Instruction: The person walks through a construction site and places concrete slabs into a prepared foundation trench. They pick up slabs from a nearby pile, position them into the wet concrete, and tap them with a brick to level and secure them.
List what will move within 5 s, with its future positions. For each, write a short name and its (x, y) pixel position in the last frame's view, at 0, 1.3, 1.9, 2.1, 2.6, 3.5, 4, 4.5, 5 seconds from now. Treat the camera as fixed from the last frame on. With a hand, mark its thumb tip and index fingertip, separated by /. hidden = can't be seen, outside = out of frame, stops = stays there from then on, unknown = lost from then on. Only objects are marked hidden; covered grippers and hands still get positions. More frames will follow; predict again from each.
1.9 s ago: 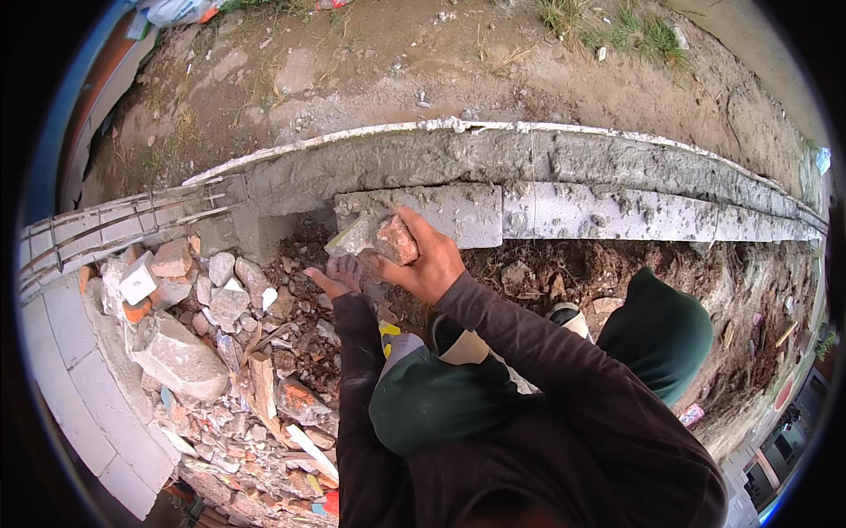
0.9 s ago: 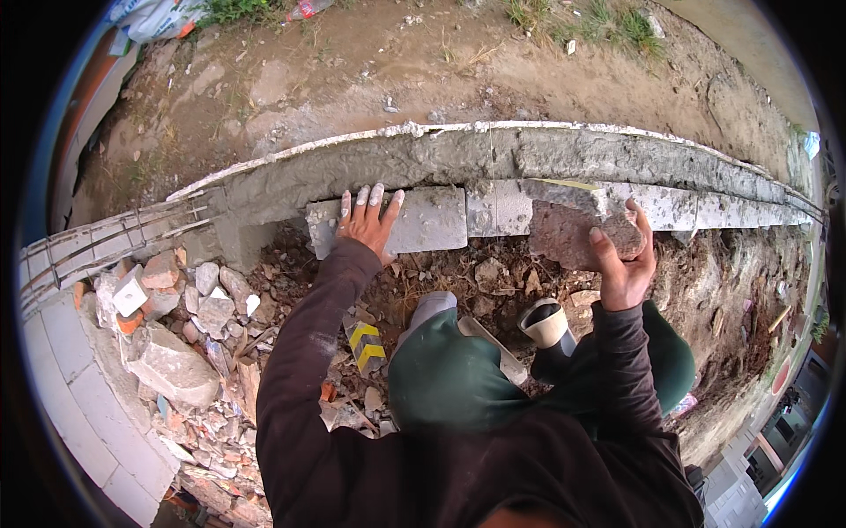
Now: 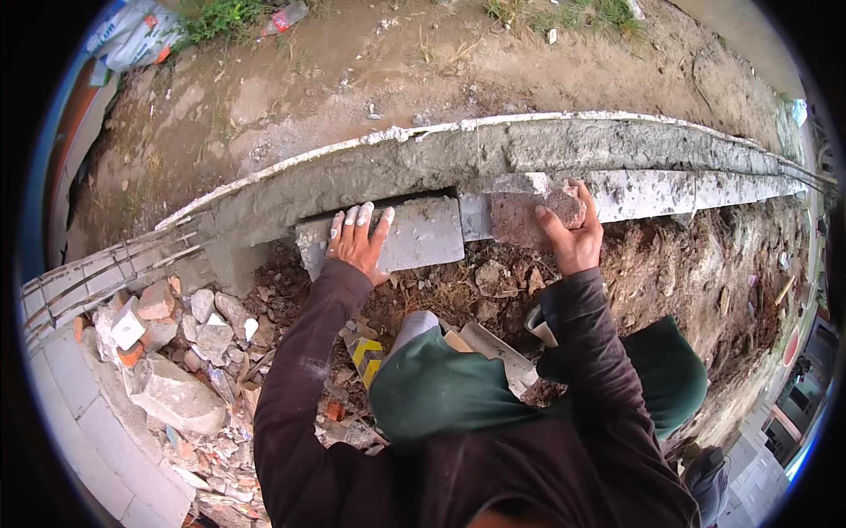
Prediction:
reddish broken paving brick: (533, 209) (570, 198) (605, 180) (573, 204) (561, 220) (769, 281) (784, 219) (773, 195) (775, 200)
short broken concrete slab: (386, 238) (371, 242) (365, 242) stops
long pale concrete slab: (601, 198) (601, 198) (601, 198) (589, 209) (599, 210) (633, 208) (617, 200) (644, 192) (658, 193)
left hand: (384, 272)/(388, 211) (452, 203)/(460, 179) (452, 203)/(459, 185) (454, 210)/(461, 196) (466, 209)/(465, 192) (593, 225)/(612, 173) (678, 183)/(671, 157) (680, 175)/(674, 164) (680, 174)/(674, 163)
right hand: (571, 204)/(600, 175) (551, 219)/(583, 188) (576, 214)/(606, 179) (555, 237)/(587, 201) (554, 237)/(587, 203) (757, 287)/(768, 286) (777, 227)/(782, 221) (756, 204)/(760, 192) (751, 216)/(756, 203)

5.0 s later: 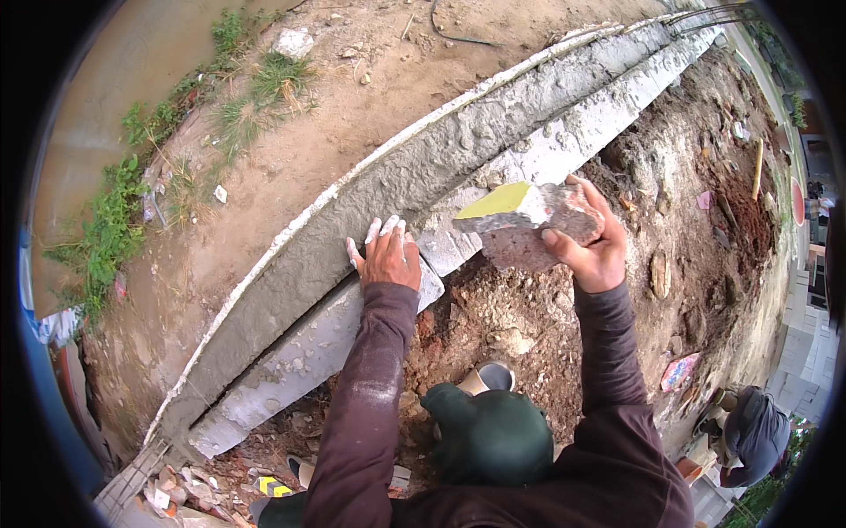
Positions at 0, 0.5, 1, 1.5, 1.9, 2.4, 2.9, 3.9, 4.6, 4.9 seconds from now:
reddish broken paving brick: (526, 224) (581, 323) (606, 311) (606, 311) (606, 311) (606, 311) (606, 311) (606, 311) (583, 316) (567, 316)
right hand: (552, 236)/(573, 181) (588, 286)/(601, 267) (531, 211)/(528, 208) (534, 214)/(538, 210) (538, 206)/(535, 210) (527, 213)/(518, 214) (536, 209)/(527, 212) (585, 232)/(587, 232) (594, 295)/(610, 299) (573, 298)/(595, 287)

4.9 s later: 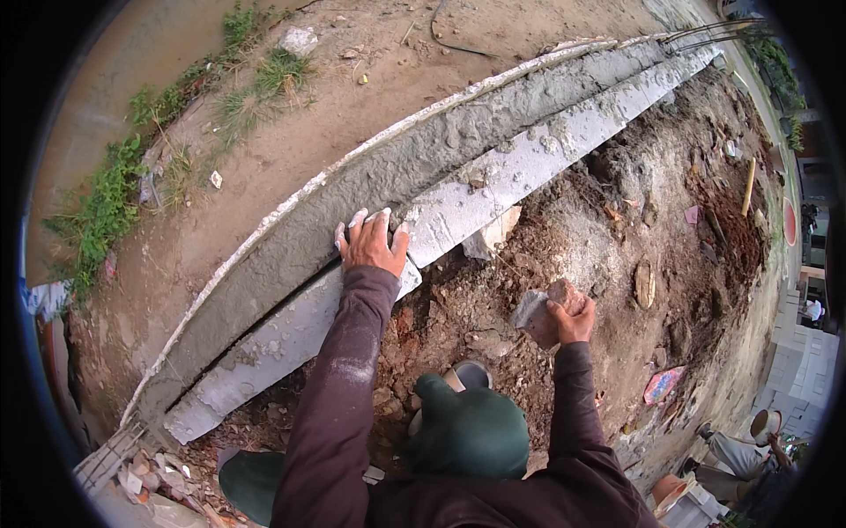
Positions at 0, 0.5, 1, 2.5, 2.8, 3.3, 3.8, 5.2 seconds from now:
reddish broken paving brick: (545, 313) (391, 160) (383, 130) (377, 122) (400, 135) (409, 127) (422, 147) outside
left hand: (401, 231)/(384, 214) (407, 230)/(390, 214) (406, 230)/(389, 214) (400, 234)/(385, 215) (404, 235)/(391, 220) (405, 238)/(392, 220) (407, 240)/(393, 220) (672, 154)/(629, 148)
right hand: (554, 301)/(577, 291) (440, 143)/(477, 102) (437, 112)/(479, 73) (419, 115)/(455, 81) (432, 141)/(461, 105) (432, 144)/(463, 105) (444, 165)/(481, 128) outside/(706, 524)

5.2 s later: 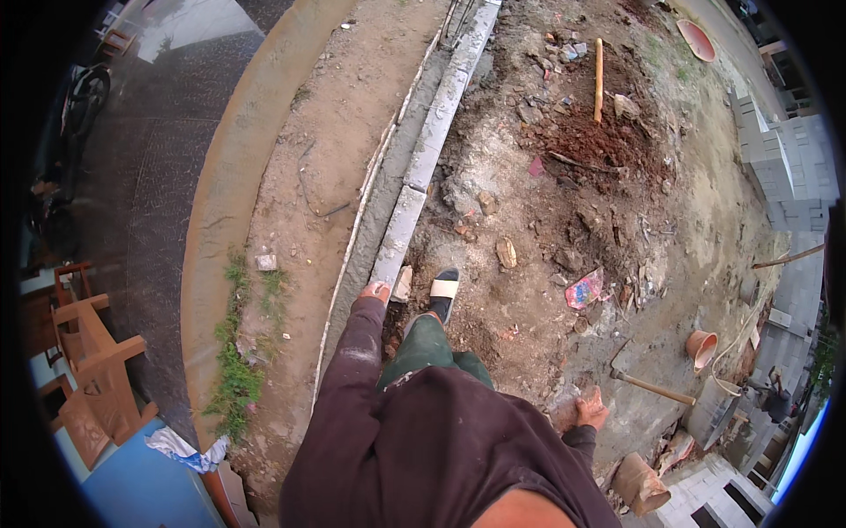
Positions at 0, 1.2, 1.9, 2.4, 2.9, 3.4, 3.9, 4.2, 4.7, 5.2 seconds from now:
reddish broken paving brick: (572, 408) (630, 114) (516, 94) (510, 119) (503, 99) stops
left hand: (387, 289)/(382, 287) (474, 238)/(465, 245) (453, 142)/(449, 144) (449, 121)/(444, 116) (449, 121)/(447, 121) (451, 122)/(449, 121) (444, 116)/(440, 115) stops
right hand: (580, 406)/(599, 399) (634, 104)/(645, 100) (513, 88)/(524, 77) (510, 114)/(513, 103) (457, 106)/(456, 106) (445, 114)/(445, 111) (451, 114)/(458, 116) (444, 107)/(446, 108) (456, 117)/(457, 116) (453, 103)/(454, 104)

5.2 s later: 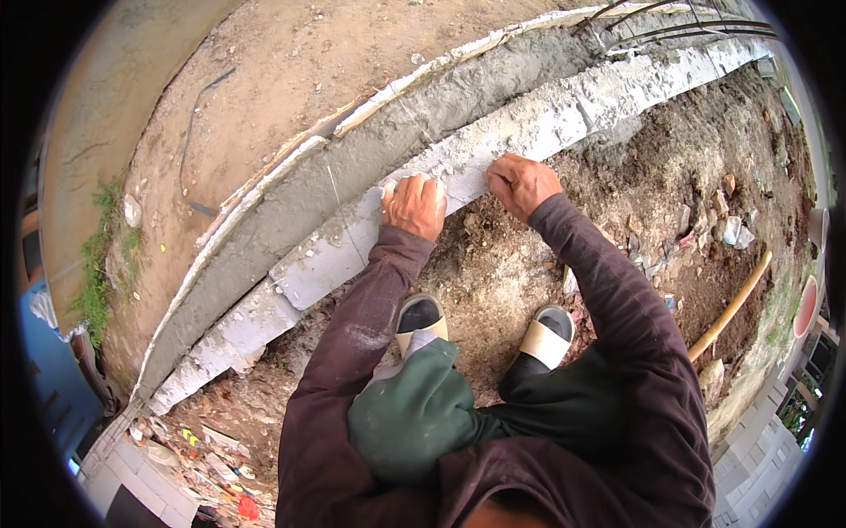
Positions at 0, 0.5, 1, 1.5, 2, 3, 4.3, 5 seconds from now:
reddish broken paving brick: (582, 271) (592, 268) (561, 256) (453, 108) (350, 125) (363, 143) (363, 147) (394, 150)
long pale concrete slab: (430, 178) (430, 178) (430, 178) (430, 178) (430, 178) (430, 178) (430, 178) (450, 224)
left hand: (442, 195)/(437, 189) (324, 234)/(297, 221) (306, 249)/(294, 241) (289, 273)/(276, 264) (293, 273)/(279, 267) (291, 273)/(281, 268) (287, 274)/(280, 269) (287, 277)/(283, 276)
right hand: (493, 174)/(497, 175) (608, 248)/(629, 242) (566, 260)/(586, 230) (454, 97)/(483, 43) (353, 110)/(356, 58) (368, 115)/(366, 67) (372, 133)/(368, 83) (400, 150)/(392, 106)

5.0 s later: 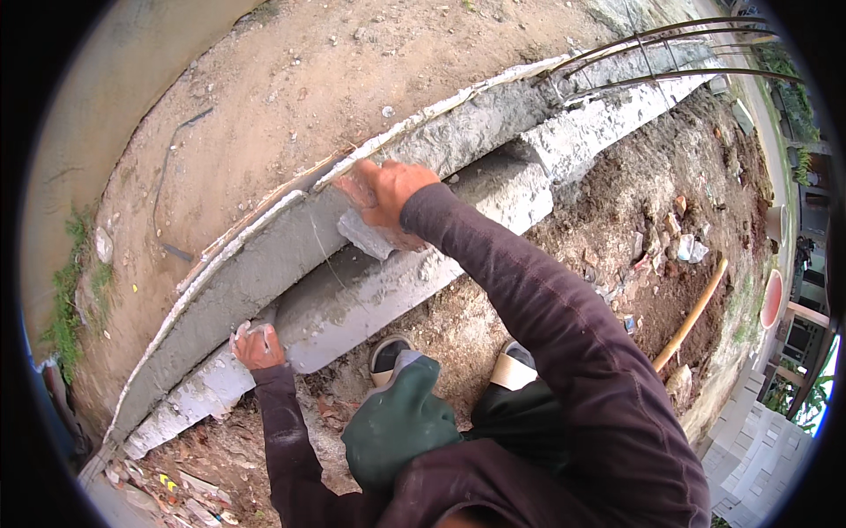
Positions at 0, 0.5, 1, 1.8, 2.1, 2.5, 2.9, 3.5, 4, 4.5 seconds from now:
reddish broken paving brick: (370, 214) (555, 216) (581, 314) (586, 254) (562, 71) (533, 92) (533, 99) (617, 303) (641, 471) (718, 459)
left hand: (265, 329)/(260, 328) (280, 328)/(264, 322) (432, 307)/(422, 282) (514, 182)/(493, 133) (517, 184)/(500, 138) (521, 182)/(507, 142) (521, 182)/(512, 144) (512, 176)/(498, 143) (538, 302)/(489, 262) (603, 488)/(461, 452)
right hand: (373, 211)/(364, 168) (570, 223)/(599, 172) (592, 315)/(614, 294) (592, 255)/(612, 226) (571, 74)/(593, 39) (536, 84)/(542, 49) (541, 92)/(546, 55) (624, 316)/(647, 290) (645, 475)/(658, 463) (726, 461)/(725, 455)

